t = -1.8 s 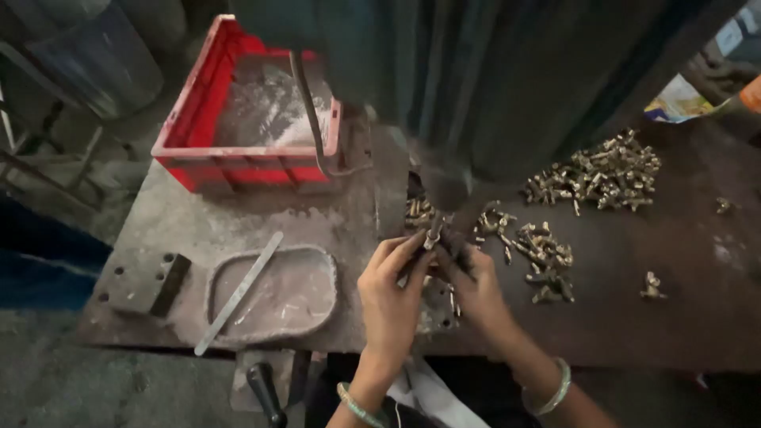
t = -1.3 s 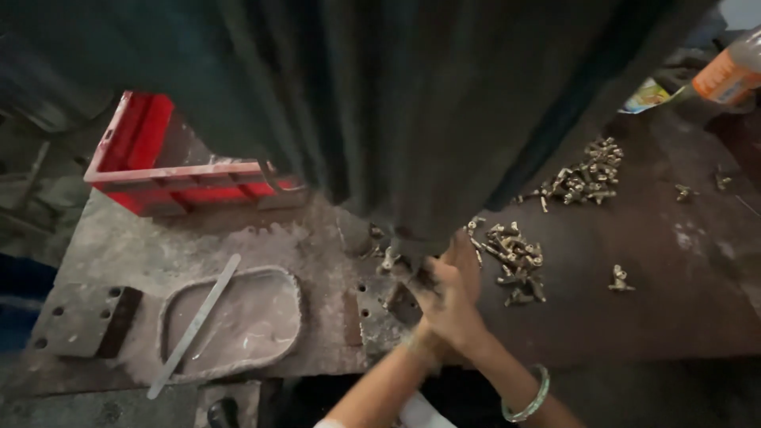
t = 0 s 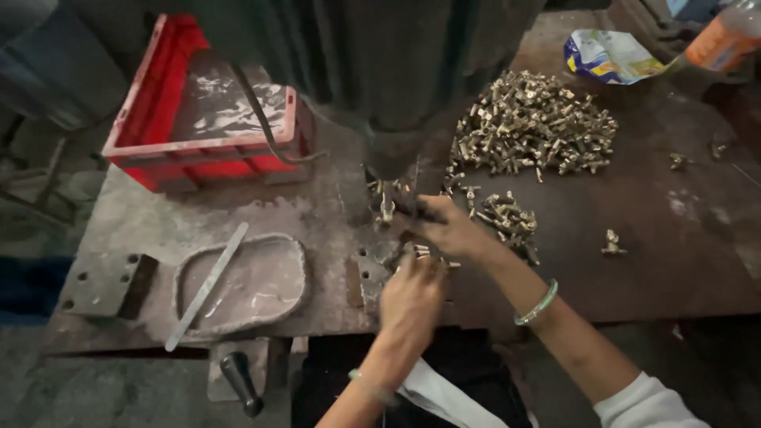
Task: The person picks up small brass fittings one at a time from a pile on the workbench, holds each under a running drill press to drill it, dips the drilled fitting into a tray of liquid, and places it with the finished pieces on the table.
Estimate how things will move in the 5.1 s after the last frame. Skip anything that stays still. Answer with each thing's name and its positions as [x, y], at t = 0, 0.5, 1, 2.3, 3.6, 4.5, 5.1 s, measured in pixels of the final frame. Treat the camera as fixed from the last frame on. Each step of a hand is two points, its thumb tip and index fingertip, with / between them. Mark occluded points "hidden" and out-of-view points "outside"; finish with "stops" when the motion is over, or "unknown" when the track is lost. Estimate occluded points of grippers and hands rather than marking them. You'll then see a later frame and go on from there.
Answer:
flat metal strip: [207, 287] [207, 287] [207, 287] [207, 287] [207, 287] [206, 283] [184, 288]
brass tee fitting: [386, 207] [390, 215] [388, 214] [389, 212] [395, 255] hidden hidden
small brass pin: [419, 252] [355, 271] [287, 292] hidden hidden hidden hidden
dark rag: [410, 204] [414, 224] [411, 220] [412, 219] [426, 263] [382, 326] [309, 279]
left hand: [433, 285]/[436, 268] [390, 340]/[399, 318] [279, 303]/[286, 290] [385, 273]/[389, 257] [376, 261]/[375, 245] [202, 296]/[200, 298] [212, 290]/[223, 266]
right hand: [401, 220]/[391, 209] [397, 229]/[393, 217] [393, 229]/[385, 226] [393, 229]/[386, 223] [423, 270]/[423, 259] [375, 347]/[369, 323] [283, 324]/[313, 274]

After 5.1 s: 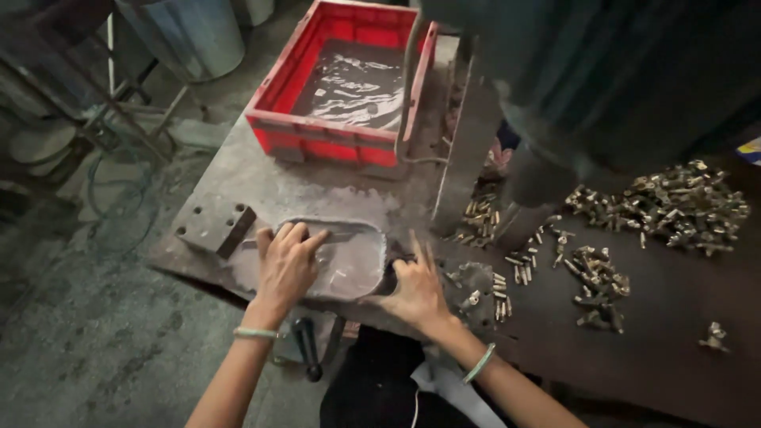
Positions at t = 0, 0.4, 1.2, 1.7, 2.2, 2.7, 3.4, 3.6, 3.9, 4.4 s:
flat metal strip: [291, 243] [311, 264] [318, 259] [306, 276] [311, 259] [297, 274] [323, 238] [309, 243] [303, 264] [294, 238]
left hand: [312, 252]/[327, 234] [316, 275]/[334, 262] [327, 275]/[342, 255] [308, 292]/[332, 267] [316, 273]/[336, 254] [299, 291]/[330, 270] [327, 251]/[344, 241] [313, 262]/[339, 254] [300, 283]/[331, 267] [304, 256]/[322, 242]

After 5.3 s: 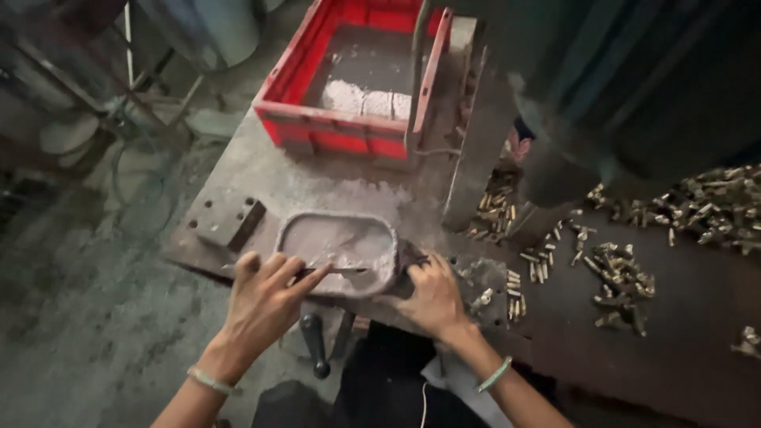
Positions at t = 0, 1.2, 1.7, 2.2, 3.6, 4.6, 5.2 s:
flat metal strip: [297, 270] [296, 293] [301, 276] [307, 244] [280, 249] [301, 238] [301, 238]
brass tee fitting: [483, 298] [483, 298] [483, 298] [483, 298] [483, 298] [521, 228] [512, 229]
dark rag: [408, 262] [407, 261] [408, 262] [407, 265] [411, 258] [527, 243] [525, 244]
left hand: [298, 288]/[332, 263] [296, 304]/[331, 285] [312, 292]/[340, 265] [309, 259]/[331, 239] [276, 279]/[284, 238] [509, 262]/[509, 231] [495, 316]/[505, 292]
right hand: [376, 300]/[407, 269] [377, 302]/[412, 274] [378, 301]/[409, 271] [376, 304]/[408, 272] [383, 301]/[412, 273] [507, 251]/[500, 235] [511, 248]/[505, 246]

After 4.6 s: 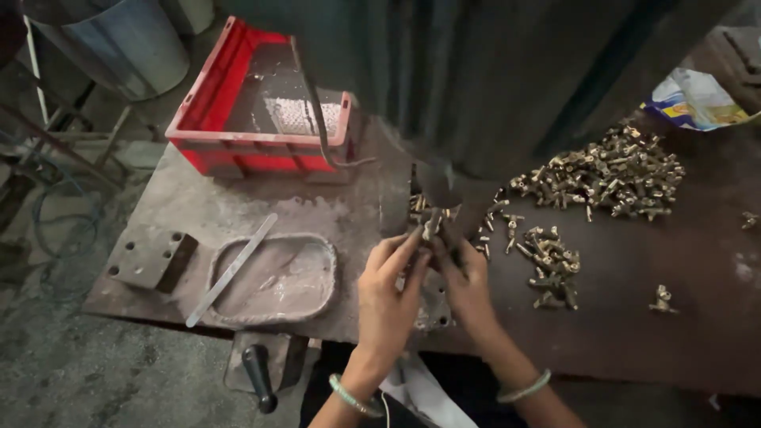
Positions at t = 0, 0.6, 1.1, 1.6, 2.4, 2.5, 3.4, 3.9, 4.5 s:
brass tee fitting: hidden hidden [552, 303] [538, 316] [443, 308] [440, 306] [408, 289] stops
small brass pin: hidden hidden hidden hidden hidden hidden [304, 288] [317, 284] [395, 316]
dark rag: [449, 238] [446, 239] [449, 233] [439, 229] [447, 218] [449, 214] [448, 238] [449, 236] [446, 244]
left hand: [424, 261]/[419, 231] [429, 313]/[434, 288] [531, 306]/[528, 289] [523, 319]/[523, 303] [415, 316]/[425, 284] [419, 304]/[425, 278] [302, 296]/[308, 282] [308, 288]/[308, 278] [398, 327]/[395, 312]
right hand: [431, 248]/[425, 234] [432, 245]/[429, 244] [430, 243]/[424, 236] [427, 238]/[419, 233] [436, 232]/[426, 229] [436, 235]/[427, 234] [426, 250]/[421, 238] stops

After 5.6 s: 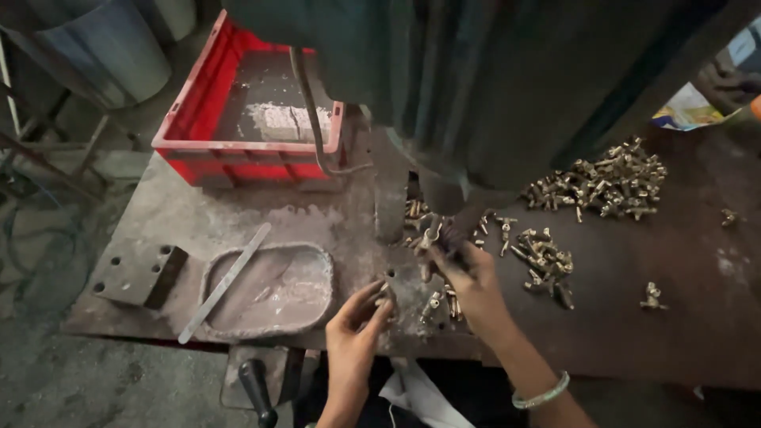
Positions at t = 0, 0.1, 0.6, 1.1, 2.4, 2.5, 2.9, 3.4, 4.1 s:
brass tee fitting: [429, 235] [430, 238] [433, 241] [430, 312] hidden hidden hidden hidden hidden
brass tee fitting: [432, 304] [432, 304] [432, 304] [432, 304] [433, 239] [443, 244] [450, 229] [448, 224] [441, 235]
brass tee fitting: hidden hidden hidden hidden hidden hidden [454, 350] [424, 296] [421, 291]
dark rag: [452, 244] [452, 246] [454, 249] [456, 321] [436, 254] [438, 254] [441, 227] [445, 222] [445, 229]
left hand: [391, 309]/[384, 286] [384, 315]/[377, 291] [400, 265]/[384, 234] [414, 329]/[407, 314] [476, 263]/[454, 242] [460, 264]/[436, 246] [438, 344]/[446, 336] [429, 326]/[448, 298] [471, 291]/[476, 286]
right hand: [434, 252]/[424, 246] [434, 253]/[423, 246] [442, 264]/[437, 252] [457, 337]/[449, 320] [421, 256]/[439, 247] [419, 258]/[432, 241] [429, 248]/[414, 237] [432, 245]/[417, 229] [423, 246]/[414, 232]

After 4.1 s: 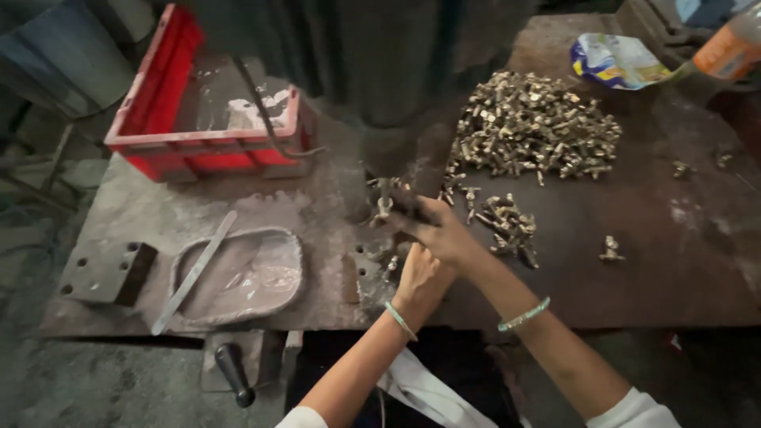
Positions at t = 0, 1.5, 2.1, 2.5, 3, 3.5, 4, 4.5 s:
brass tee fitting: [384, 206] [342, 204] [356, 215] [369, 211] [370, 204] [361, 207] [373, 268] hidden
small brass pin: hidden [296, 276] [378, 292] [364, 276] [361, 271] [349, 279] hidden hidden
dark rag: [408, 204] [408, 212] [408, 220] [412, 216] [413, 219] [407, 226] [419, 279] [418, 268]
left hand: [446, 265]/[451, 260] [288, 289]/[290, 280] [384, 301]/[376, 288] [367, 283]/[358, 267] [364, 284]/[357, 263] [353, 289]/[343, 266] [357, 274]/[364, 246] [287, 271]/[289, 249]
right hand: [388, 223]/[378, 211] [390, 227]/[383, 217] [393, 228]/[387, 223] [394, 229]/[388, 221] [392, 229]/[384, 221] [392, 229]/[381, 223] [414, 281]/[406, 263] [444, 297]/[424, 284]

